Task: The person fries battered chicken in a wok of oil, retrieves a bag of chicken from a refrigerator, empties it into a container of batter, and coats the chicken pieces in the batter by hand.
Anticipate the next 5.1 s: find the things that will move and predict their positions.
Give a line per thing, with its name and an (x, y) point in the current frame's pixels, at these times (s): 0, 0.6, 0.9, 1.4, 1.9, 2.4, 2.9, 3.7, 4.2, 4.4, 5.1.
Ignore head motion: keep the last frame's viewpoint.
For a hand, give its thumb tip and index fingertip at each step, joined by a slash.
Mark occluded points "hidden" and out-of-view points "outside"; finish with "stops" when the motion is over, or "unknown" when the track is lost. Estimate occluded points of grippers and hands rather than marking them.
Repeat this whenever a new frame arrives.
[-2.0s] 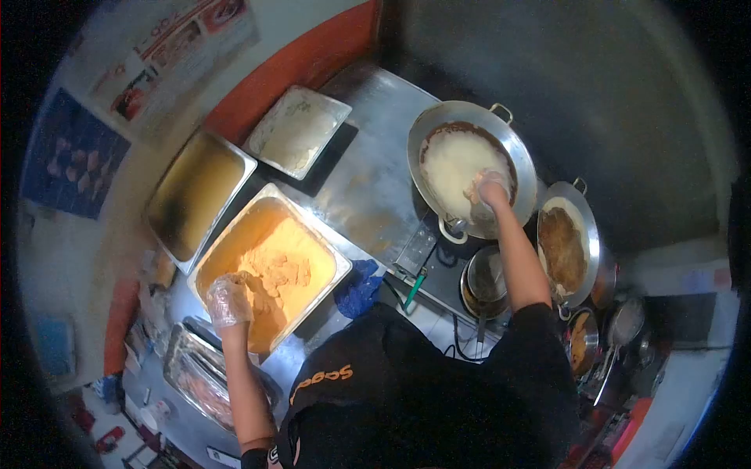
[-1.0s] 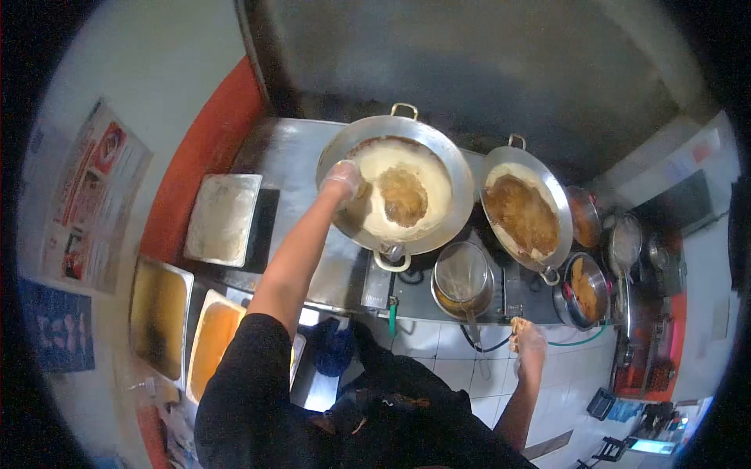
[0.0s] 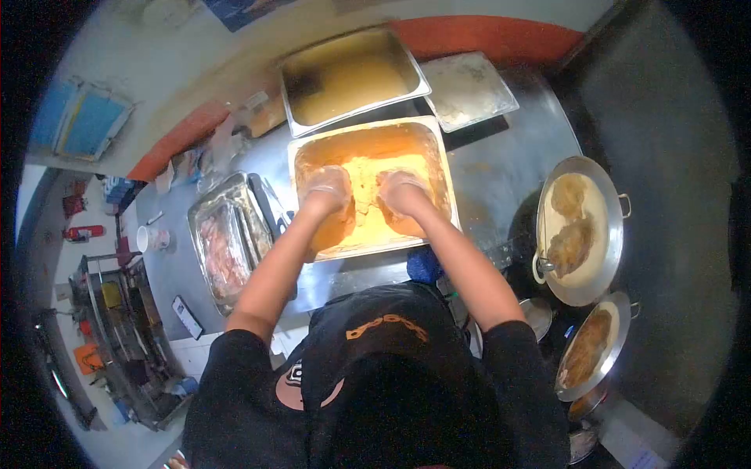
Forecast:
breaded chicken piece: hidden hidden hidden (410, 179) (402, 169) (409, 174) (579, 261) hidden hidden hidden hidden
breaded chicken piece: hidden hidden hidden (355, 169) (347, 166) (342, 169) (348, 178) (570, 230) hidden hidden hidden
left hand: (347, 188)/(340, 182) (364, 181)/(357, 176) (364, 184)/(361, 180) (363, 173)/(358, 170) (362, 174)/(359, 169) (355, 175)/(349, 167) (344, 185)/(343, 172) (570, 238)/(571, 229) (555, 190)/(568, 185) (416, 144)/(429, 127) (373, 197)/(367, 193)
right hand: (385, 187)/(386, 185) (405, 178)/(407, 176) (405, 183)/(408, 181) (413, 185)/(416, 182) (395, 167)/(397, 166) (408, 173)/(411, 170) (583, 257)/(582, 260) (579, 380)/(581, 373) (574, 320)/(578, 312) (504, 251)/(506, 234) (390, 174)/(395, 173)

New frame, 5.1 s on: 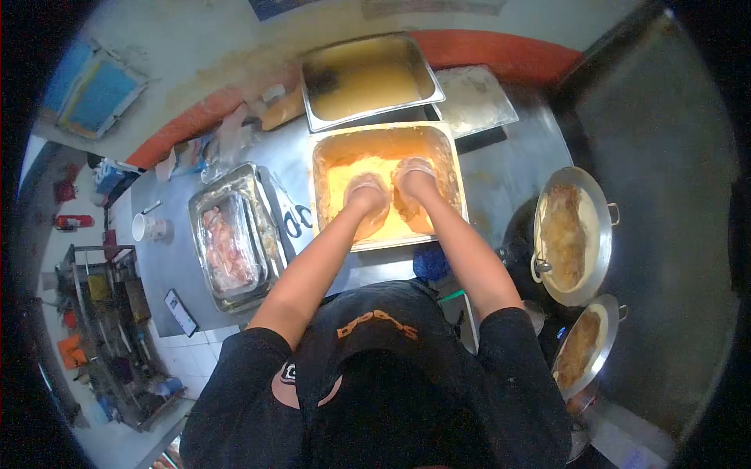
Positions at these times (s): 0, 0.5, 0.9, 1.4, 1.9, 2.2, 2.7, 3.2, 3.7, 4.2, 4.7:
breaded chicken piece: hidden (422, 172) (412, 171) (440, 182) (586, 263) (580, 270) hidden hidden hidden hidden hidden
breaded chicken piece: hidden (368, 167) (369, 167) (366, 172) (376, 170) (428, 157) (583, 198) (592, 204) hidden hidden hidden
left hand: (386, 194)/(379, 191) (385, 178)/(380, 175) (384, 171)/(379, 167) (372, 181)/(372, 175) (377, 173)/(367, 165) (427, 166)/(426, 153) (585, 203)/(583, 199) (589, 191)/(593, 192) (356, 162)/(365, 155) (352, 204)/(351, 198) (357, 200)/(355, 193)
right hand: (402, 174)/(406, 173) (417, 170)/(421, 171) (403, 169)/(409, 169) (434, 190)/(438, 184) (588, 257)/(592, 260) (588, 274)/(588, 278) (589, 373)/(583, 368) (562, 371)/(564, 367) (431, 209)/(427, 194) (395, 206)/(394, 197) (396, 199)/(398, 189)

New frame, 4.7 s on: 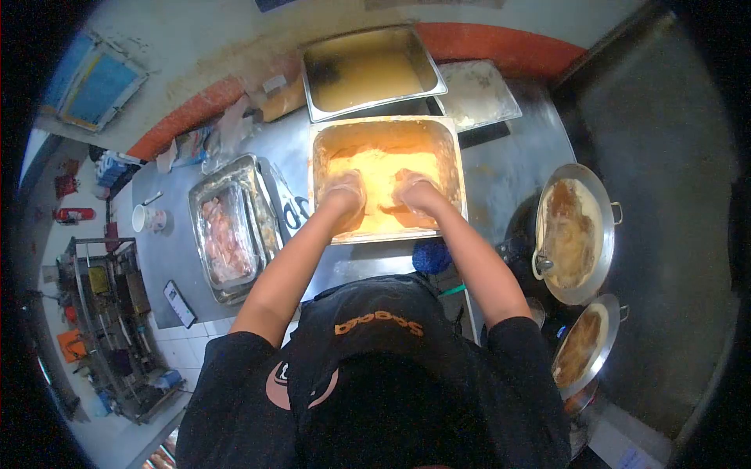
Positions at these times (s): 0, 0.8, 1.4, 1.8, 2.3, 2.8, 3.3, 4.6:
breaded chicken piece: hidden (408, 180) (392, 161) (437, 165) (590, 260) (608, 273) hidden hidden
breaded chicken piece: hidden (346, 181) (368, 160) (354, 162) (400, 154) (575, 211) (566, 215) hidden
left hand: (357, 192)/(355, 185) (354, 185)/(350, 182) (376, 172)/(370, 171) (359, 169)/(357, 161) (408, 154)/(400, 148) (574, 215)/(574, 210) (569, 218)/(569, 215) (362, 172)/(360, 172)
right hand: (397, 192)/(399, 181) (406, 184)/(408, 184) (383, 169)/(386, 170) (434, 168)/(434, 174) (577, 258)/(580, 260) (599, 319)/(597, 322) (545, 386)/(545, 385) (405, 183)/(412, 178)

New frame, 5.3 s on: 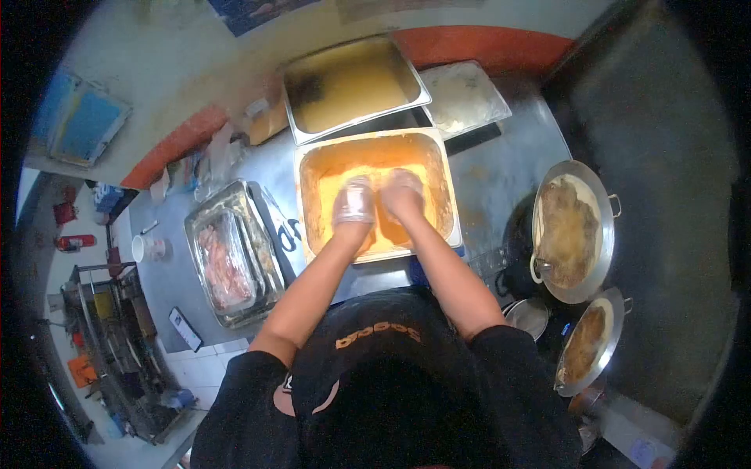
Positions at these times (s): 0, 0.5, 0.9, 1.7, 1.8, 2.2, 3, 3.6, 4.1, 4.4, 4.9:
breaded chicken piece: (395, 181) (520, 205) (565, 274) hidden hidden hidden hidden hidden hidden hidden hidden
breaded chicken piece: (359, 185) (332, 189) (353, 186) (586, 216) (584, 209) hidden hidden hidden hidden hidden hidden
gas stove knob: hidden hidden hidden hidden hidden hidden (470, 292) (463, 272) (458, 260) (460, 266) (454, 270)
left hand: (372, 190)/(371, 185) (331, 196)/(331, 182) (350, 194)/(349, 185) (584, 217)/(590, 214) (584, 209)/(587, 206) (601, 205)/(601, 199) (467, 295)/(463, 291) (463, 269)/(462, 269) (456, 257)/(456, 256) (460, 264)/(460, 261) (447, 271)/(448, 270)
right hand: (389, 183)/(392, 181) (524, 215)/(529, 202) (569, 276)/(571, 277) (554, 390)/(558, 388) (536, 403)/(541, 402) (523, 413)/(521, 411) (428, 441)/(427, 435) (399, 437)/(397, 433) (401, 435)/(399, 431) (397, 434)/(394, 430) (418, 444)/(416, 439)

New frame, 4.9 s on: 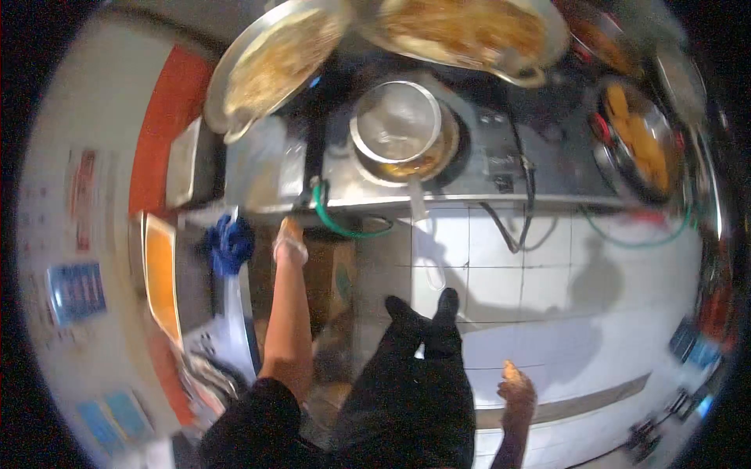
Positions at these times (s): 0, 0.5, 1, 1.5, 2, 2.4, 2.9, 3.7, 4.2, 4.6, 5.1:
left hand: (284, 223)/(290, 220) (198, 367)/(213, 345) outside/(255, 460) outside outside outside outside outside (181, 442)/(179, 439) (156, 402)/(158, 401) (133, 361)/(136, 362)
right hand: (510, 379)/(508, 372) (371, 378)/(374, 349) (256, 465)/(246, 458) outside outside outside outside (205, 466)/(211, 462) (166, 437)/(168, 432) (159, 400)/(160, 398) (133, 349)/(135, 346)

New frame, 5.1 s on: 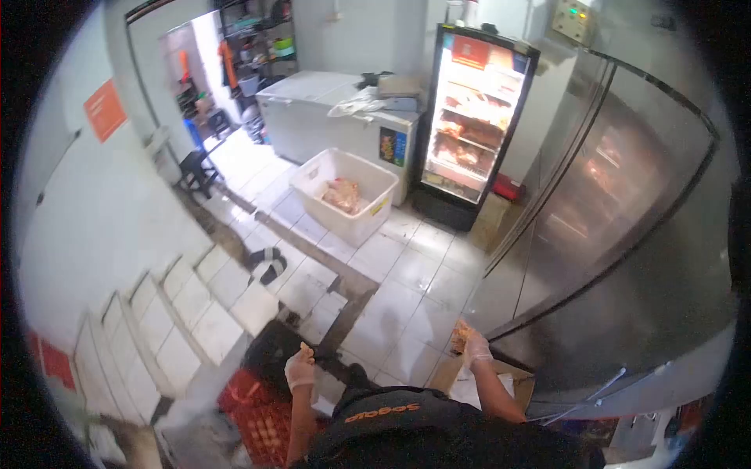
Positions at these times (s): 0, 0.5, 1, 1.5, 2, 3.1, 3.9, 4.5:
glass refrigerator door: (472, 125) (472, 125) (472, 125) (475, 113) (524, 163) (512, 163) (504, 216) (496, 200)
left hand: (308, 348)/(310, 355) (378, 173)/(377, 173) (425, 87)/(427, 94) (428, 87)/(429, 88) (421, 116)/(425, 118) (453, 127)/(451, 126) (444, 149)/(441, 148) (449, 144)/(448, 143)
right hand: (461, 333)/(457, 328) (478, 293)/(474, 293) (487, 197)/(482, 199) (453, 190)/(457, 197) (456, 143)/(457, 148) (455, 141)/(451, 153) (473, 220)/(480, 226) (440, 192)/(441, 203)

